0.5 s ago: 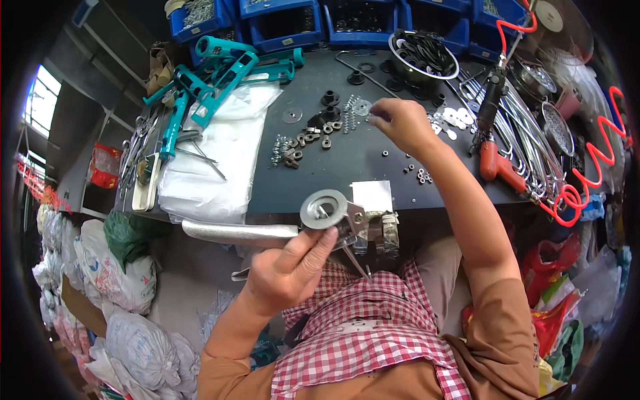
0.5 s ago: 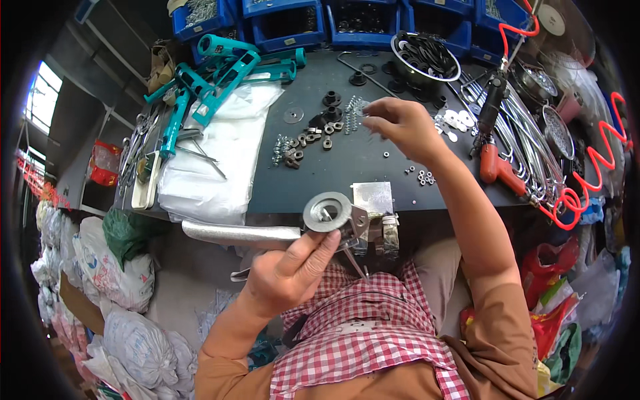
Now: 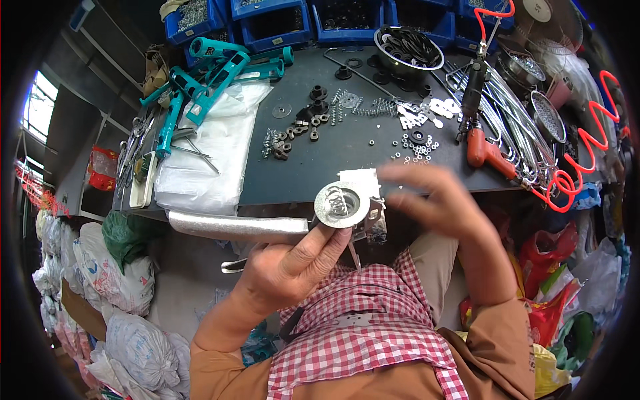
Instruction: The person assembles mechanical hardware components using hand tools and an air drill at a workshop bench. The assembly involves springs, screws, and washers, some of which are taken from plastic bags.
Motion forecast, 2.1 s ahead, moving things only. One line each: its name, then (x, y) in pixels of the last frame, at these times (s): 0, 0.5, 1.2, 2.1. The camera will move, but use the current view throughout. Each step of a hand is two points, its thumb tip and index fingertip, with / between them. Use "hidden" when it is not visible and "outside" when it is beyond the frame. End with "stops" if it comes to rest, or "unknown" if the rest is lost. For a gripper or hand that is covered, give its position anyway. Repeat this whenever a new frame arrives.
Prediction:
silver metal caulking gun assembly: (334, 214) (363, 215) (363, 231) (363, 231)
black round disc: (418, 137) (418, 137) (424, 137) (424, 153)
left hand: (323, 249)/(345, 231) (350, 270)/(372, 248) (350, 292)/(353, 269) (212, 114)/(197, 109)
right hand: (384, 210)/(373, 186) (365, 246)/(363, 235) (423, 148)/(426, 139) (438, 157)/(434, 155)

